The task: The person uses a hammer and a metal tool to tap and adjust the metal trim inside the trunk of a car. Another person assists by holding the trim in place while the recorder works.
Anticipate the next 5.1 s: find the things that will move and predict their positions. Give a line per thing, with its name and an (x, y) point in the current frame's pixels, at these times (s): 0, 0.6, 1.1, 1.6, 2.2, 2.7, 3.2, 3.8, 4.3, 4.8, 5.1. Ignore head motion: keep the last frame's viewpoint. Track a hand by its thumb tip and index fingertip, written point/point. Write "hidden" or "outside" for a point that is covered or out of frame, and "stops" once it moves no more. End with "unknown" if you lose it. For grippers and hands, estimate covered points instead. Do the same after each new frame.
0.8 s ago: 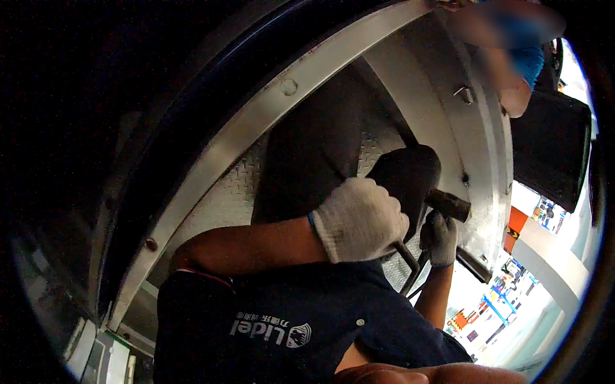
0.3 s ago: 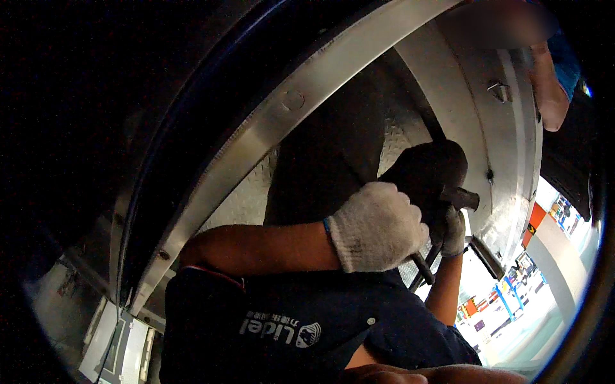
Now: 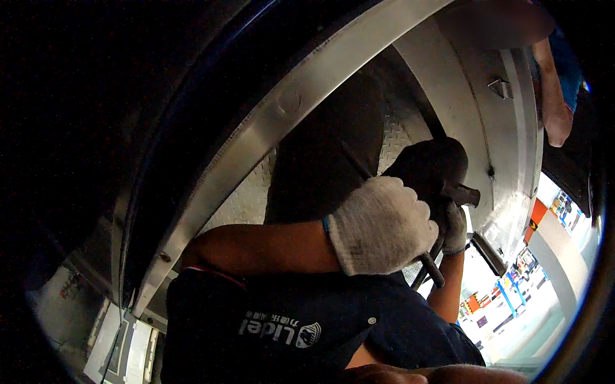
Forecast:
dark metal chisel: (399, 219) (423, 206) (421, 179) (417, 166) (409, 144) (420, 104) (421, 61) (396, 31) (424, 70) (419, 103) (418, 97)
black-handled sledge hammer: (452, 209) (472, 194) (452, 228) (428, 260) (450, 209) (465, 199) (588, 219) (563, 180) (576, 245) (575, 239) (569, 226)
left hand: (413, 249)/(411, 236) (448, 244)/(443, 227) (446, 226)/(447, 204) (439, 201)/(440, 176) (455, 189)/(459, 160) (481, 136)/(464, 103) (451, 66)/(417, 49) (475, 51)/(438, 22) (496, 96)/(470, 70) (504, 132)/(462, 110) (499, 123)/(464, 98)
right hand: (451, 202)/(442, 191) (452, 197)/(443, 190) (461, 197)/(452, 192) (456, 201)/(449, 199) (453, 196)/(442, 199) (464, 192)/(460, 182) unknown

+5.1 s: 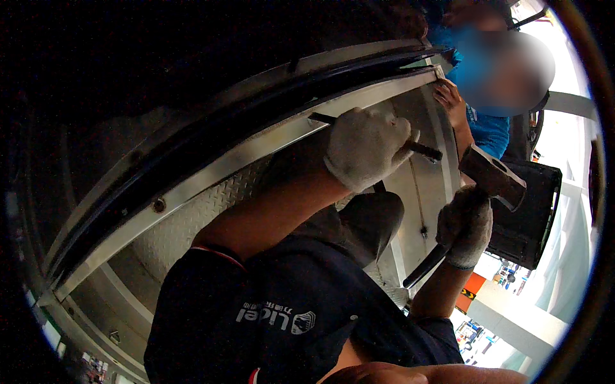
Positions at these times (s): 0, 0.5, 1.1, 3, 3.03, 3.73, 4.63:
dark metal chisel: (377, 134) (374, 131) (383, 172) (367, 137) (366, 138) (365, 155) (376, 182)
black-handled sledge hammer: (479, 204) (514, 219) (476, 244) (508, 283) (516, 285) (427, 237) (424, 237)
left hand: (414, 144)/(398, 136) (396, 135)/(387, 123) (411, 176)/(399, 173) (397, 136)/(383, 137) (396, 136)/(382, 136) (398, 157)/(383, 157) (400, 197)/(396, 187)
right hand: (476, 205)/(462, 197) (522, 232)/(519, 219) (485, 240)/(476, 236) (556, 285)/(551, 268) (550, 268)/(544, 250) (430, 229)/(418, 234) (417, 234)/(413, 232)

